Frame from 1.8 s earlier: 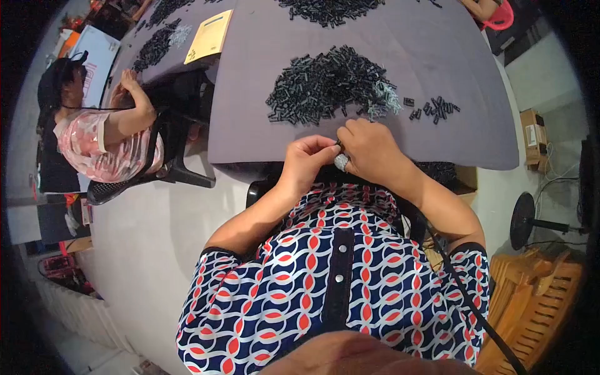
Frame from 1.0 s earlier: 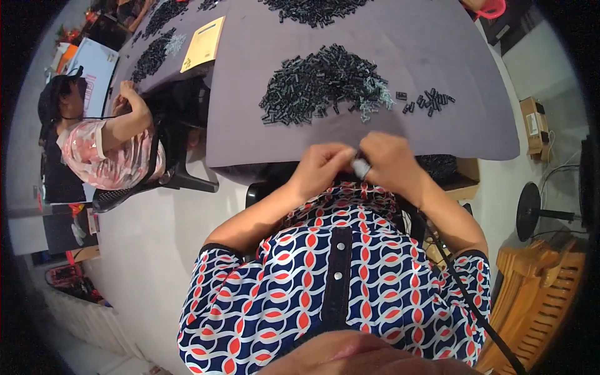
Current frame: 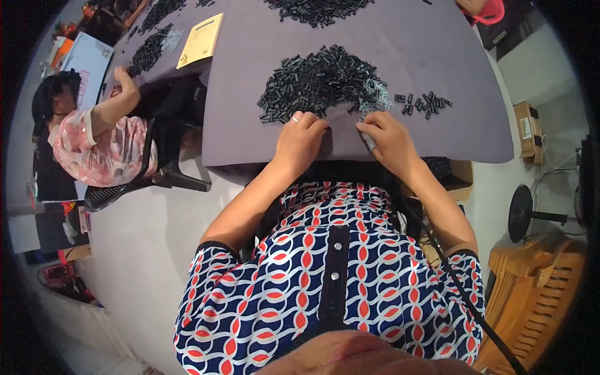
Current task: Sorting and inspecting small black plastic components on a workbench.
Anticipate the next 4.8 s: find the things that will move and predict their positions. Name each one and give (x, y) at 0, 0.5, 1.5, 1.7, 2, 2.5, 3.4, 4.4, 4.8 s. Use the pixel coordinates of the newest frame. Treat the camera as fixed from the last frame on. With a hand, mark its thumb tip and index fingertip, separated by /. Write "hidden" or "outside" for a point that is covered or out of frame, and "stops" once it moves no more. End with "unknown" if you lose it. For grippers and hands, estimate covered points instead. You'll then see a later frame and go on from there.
small black plastic component: hidden hidden hidden hidden hidden hidden (322, 99) (336, 137) (337, 159)
left hand: (320, 131)/(324, 124) (348, 115)/(355, 107) (319, 115)/(320, 109) (314, 115)/(316, 109) (324, 112)/(329, 105) (317, 106)/(319, 99) (319, 102)/(319, 96) (335, 143)/(336, 136) (333, 166)/(335, 159)
right hand: (374, 139)/(363, 125) (381, 144)/(366, 125) (368, 134)/(363, 123) (370, 135)/(364, 123) (371, 135)/(364, 123) (370, 135)/(364, 123) (369, 135)/(363, 123) (351, 136)/(345, 130) (341, 160)/(342, 152)

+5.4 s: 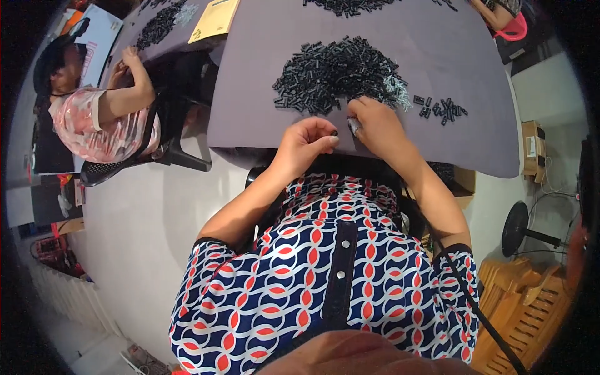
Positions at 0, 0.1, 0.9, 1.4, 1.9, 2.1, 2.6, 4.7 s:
small black plastic component: (335, 133) (334, 131) (338, 129) (341, 140) (338, 135) (341, 139) (347, 148) (349, 139)
left hand: (334, 137)/(334, 131) (334, 137)/(334, 130) (337, 136)/(338, 131) (336, 140)/(338, 140) (337, 139)/(337, 131) (338, 143)/(340, 140) (338, 144)/(342, 145) (341, 135)/(347, 137)
right hand: (358, 125)/(352, 112) (357, 125)/(350, 112) (347, 129)/(344, 121) (355, 139)/(349, 131) (348, 139)/(345, 135) (350, 143)/(344, 137) (358, 147)/(347, 141) (344, 146)/(354, 133)

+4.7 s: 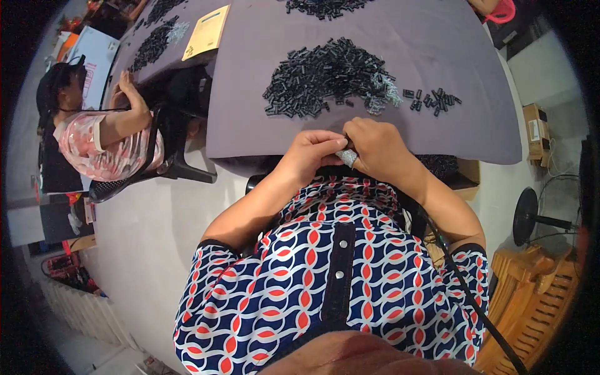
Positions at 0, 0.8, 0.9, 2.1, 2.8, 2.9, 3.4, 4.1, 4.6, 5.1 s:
left hand: (339, 140)/(346, 140) (343, 105)/(347, 100) (345, 104)/(348, 100) (317, 104)/(316, 95) (301, 105)/(303, 97) (305, 111)/(303, 103) (318, 97)/(317, 92) (311, 95)/(311, 95) (330, 108)/(329, 102) (316, 88)/(316, 80)
right hand: (344, 150)/(352, 137) (423, 105)/(426, 82) (423, 104)/(425, 81) (379, 121)/(375, 112) (374, 131)/(367, 118) (375, 131)/(367, 118) (372, 124)/(369, 115) (378, 125)/(370, 113) stops

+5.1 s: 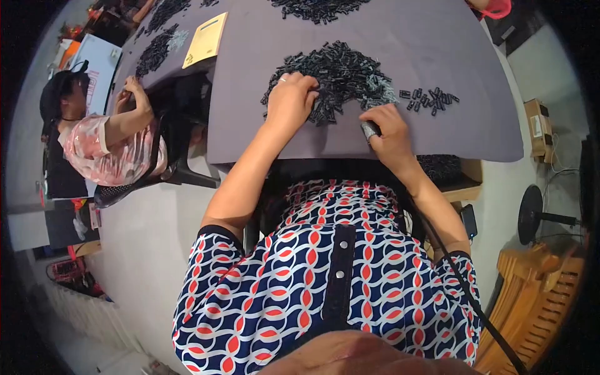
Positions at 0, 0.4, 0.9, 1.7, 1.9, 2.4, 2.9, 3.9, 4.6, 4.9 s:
small black plastic component: hidden hidden hidden hidden (326, 79) (342, 116) (346, 121) (342, 102) (335, 105) (341, 126)
left hand: (314, 93)/(313, 84) (309, 96)/(310, 92) (330, 80)/(335, 74) (324, 78)/(324, 70) (322, 83)/(322, 75) (339, 123)/(340, 118) (342, 127)/(344, 123) (335, 103)/(342, 103) (332, 109)/(333, 103) (339, 132)/(341, 124)
right hand: (374, 130)/(366, 118) (374, 129)/(366, 117) (375, 131)/(366, 118) (376, 131)/(367, 117) (376, 130)/(368, 117) (354, 120)/(350, 112) (358, 124)/(353, 116) (351, 107)/(346, 101) (358, 110)/(354, 103) (357, 128)/(351, 120)

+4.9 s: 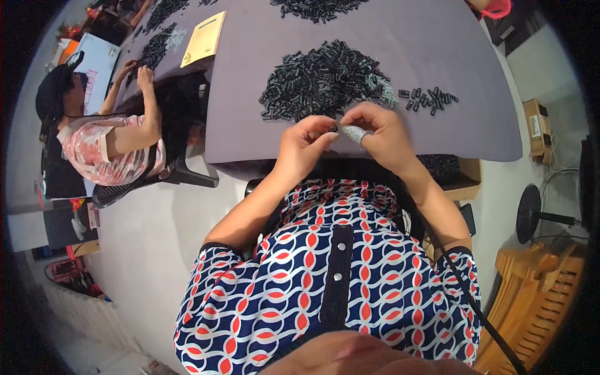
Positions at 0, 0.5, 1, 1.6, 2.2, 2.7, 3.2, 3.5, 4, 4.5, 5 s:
small black plastic component: (335, 128) (339, 135) (337, 151) (326, 140) (333, 131) (337, 139) (339, 142) (340, 157) (339, 130) (342, 134) hidden
left hand: (333, 134)/(335, 126) (334, 140)/(339, 136) (335, 149)/(343, 157) (319, 139)/(331, 143) (326, 133)/(335, 134) (330, 138)/(340, 143) (334, 142)/(343, 143) (335, 153)/(342, 163) (331, 127)/(338, 127) (332, 131)/(341, 134) (324, 129)/(326, 123)
right hand: (350, 131)/(345, 123) (353, 139)/(345, 132) (347, 154)/(345, 148) (352, 121)/(346, 113) (349, 134)/(340, 126) (357, 137)/(347, 131) (356, 142)/(349, 136) (351, 154)/(343, 148) (346, 133)/(334, 110) (340, 141)/(347, 130) (411, 113)/(413, 92)

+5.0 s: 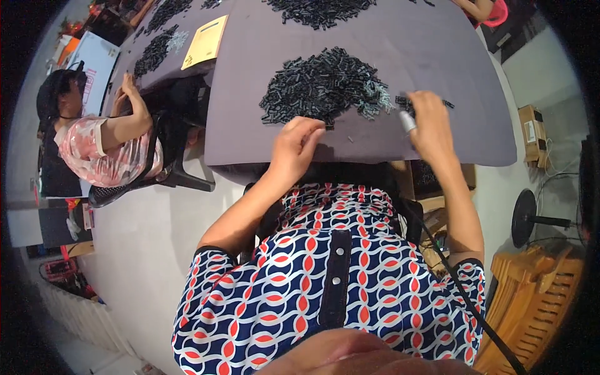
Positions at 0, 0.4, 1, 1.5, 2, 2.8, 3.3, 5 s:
small black plastic component: hidden hidden hidden hidden hidden hidden (352, 111) (346, 136)
left hand: (321, 133)/(323, 127) (323, 133)/(327, 126) (315, 117)/(318, 107) (315, 118)/(313, 110) (318, 111)/(318, 106) (354, 110)/(356, 102) (345, 116)/(347, 108) (344, 135)/(342, 134)
right hand: (407, 118)/(409, 97) (369, 138)/(369, 121) (360, 140)/(356, 132) (369, 137)/(364, 123) (368, 139)/(362, 125) (370, 132)/(366, 121) (370, 129)/(369, 119) (359, 146)/(353, 136)

